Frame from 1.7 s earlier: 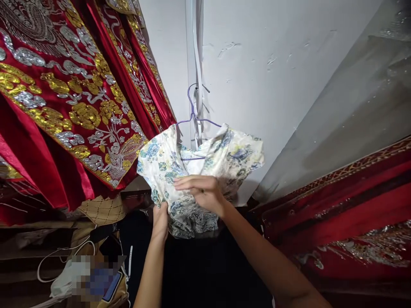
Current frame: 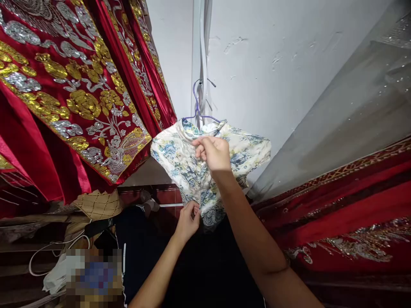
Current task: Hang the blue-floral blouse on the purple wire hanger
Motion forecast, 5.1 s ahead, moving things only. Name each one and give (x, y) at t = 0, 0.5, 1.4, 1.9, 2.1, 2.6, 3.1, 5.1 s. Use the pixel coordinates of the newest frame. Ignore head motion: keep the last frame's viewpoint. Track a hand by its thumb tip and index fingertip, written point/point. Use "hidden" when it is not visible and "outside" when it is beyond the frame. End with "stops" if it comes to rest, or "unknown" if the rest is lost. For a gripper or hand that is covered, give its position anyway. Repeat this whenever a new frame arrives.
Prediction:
blue-floral blouse: (205, 169) (199, 170) (205, 190) (199, 209) (205, 213) (195, 182) (204, 175) (177, 178)
purple wire hanger: (199, 121) (199, 121) (199, 121) (199, 121) (199, 121) (204, 133) (199, 129) (202, 126)
left hand: (201, 211)/(201, 212) (202, 135)/(203, 134) (182, 180)/(184, 181) (194, 181)/(197, 169) (190, 187)/(187, 203) (164, 176)/(156, 176) (162, 142)/(168, 136) (146, 146)/(163, 145)
right hand: (199, 138)/(193, 143) (205, 137)/(200, 144) (216, 194)/(216, 205) (190, 188)/(189, 195) (202, 191)/(199, 195) (219, 151)/(216, 156) (243, 146)/(253, 119) (231, 158)/(246, 124)

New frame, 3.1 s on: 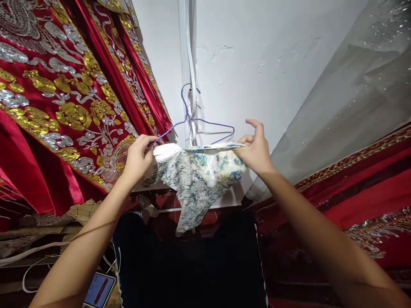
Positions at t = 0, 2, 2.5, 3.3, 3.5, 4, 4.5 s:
blue-floral blouse: (198, 178) (171, 183) (186, 188) (188, 178) (198, 174) (204, 172) (201, 171)
purple wire hanger: (191, 133) (195, 129) (193, 139) (198, 139) stops
left hand: (155, 147)/(161, 141) (137, 153)/(155, 150) (165, 192)/(160, 184) (174, 206)/(158, 202) (201, 213)/(196, 203) (203, 212)/(204, 213) (210, 206)/(210, 209)
right hand: (235, 148)/(243, 121) (224, 160)/(236, 127) (223, 173)/(230, 148) (199, 203)/(202, 217) (199, 202)/(204, 219) (203, 206)/(202, 216) (208, 135)/(204, 144)

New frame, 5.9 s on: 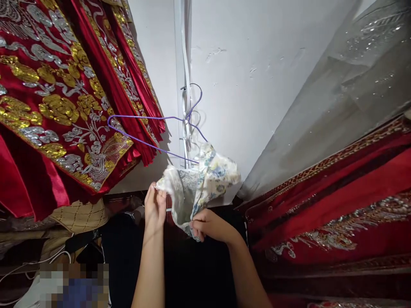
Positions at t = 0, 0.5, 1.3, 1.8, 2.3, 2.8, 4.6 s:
blue-floral blouse: (196, 187) (185, 206) (185, 197) (183, 192) (189, 187) (202, 189) (207, 221)
purple wire hanger: (170, 137) (170, 137) (170, 137) (170, 137) (207, 136) (199, 138) (172, 169)
left hand: (155, 184)/(157, 186) (210, 227)/(216, 231) (159, 200)/(151, 209) (152, 190)/(147, 198) (154, 163)/(150, 169) (159, 146)/(161, 149) (173, 163)/(173, 162)
right hand: (191, 225)/(195, 236) (191, 189)/(186, 198) (200, 158)/(194, 145) (203, 156)/(198, 147) (225, 158)/(225, 164) (242, 157)/(263, 131) (201, 215)/(206, 214)

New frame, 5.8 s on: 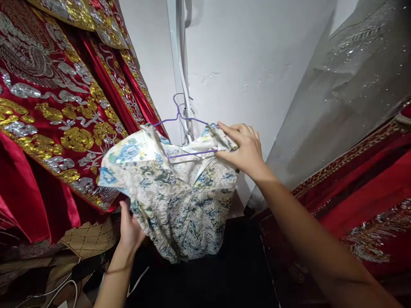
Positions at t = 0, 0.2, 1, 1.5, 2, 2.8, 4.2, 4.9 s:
blue-floral blouse: (177, 192) (186, 195) (176, 195) (195, 184) (198, 183) (189, 188) (202, 212) (191, 215)
purple wire hanger: (181, 135) (190, 149) stops
left hand: (136, 203)/(158, 196) (165, 218)/(166, 209) (176, 226)/(170, 217) (199, 231)/(199, 224) (202, 231)/(205, 233) (196, 205)/(195, 199) (181, 204)/(184, 206) unknown
right hand: (219, 150)/(219, 124) (228, 161)/(230, 138) (196, 212)/(200, 222) (200, 222)/(201, 235) (202, 219)/(204, 227) (193, 156)/(192, 160) (214, 198)/(208, 213) (191, 193)/(180, 185)

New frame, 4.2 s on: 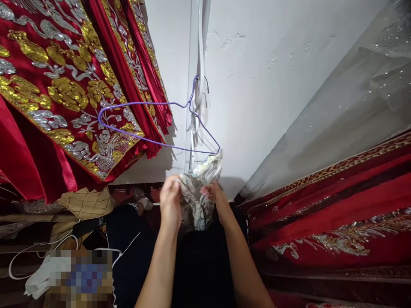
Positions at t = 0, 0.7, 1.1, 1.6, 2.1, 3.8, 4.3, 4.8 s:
blue-floral blouse: (199, 192) (189, 193) (182, 188) (193, 179) (191, 184) (140, 236) (179, 166) (187, 174)
purple wire hanger: (170, 125) (170, 125) (170, 125) (206, 131) (204, 132) (158, 143) (219, 122) (202, 132)
right hand: (214, 181)/(204, 194) (192, 172)/(181, 163) (214, 151)/(206, 143) (229, 154)/(220, 150) (229, 160)/(216, 149) (183, 177)/(186, 130) (230, 145)/(251, 109) (226, 155)/(231, 122)

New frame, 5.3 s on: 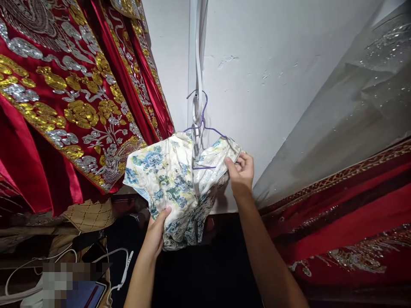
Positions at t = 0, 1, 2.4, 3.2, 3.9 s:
blue-floral blouse: (182, 187) (186, 183) (199, 181) (196, 181) (207, 229)
left hand: (170, 207)/(164, 198) (174, 210)/(167, 202) (201, 221)/(202, 220) unknown
right hand: (229, 159)/(235, 155) (196, 210)/(197, 221) (215, 145)/(209, 158) (213, 201)/(212, 213) (212, 193)/(194, 206)

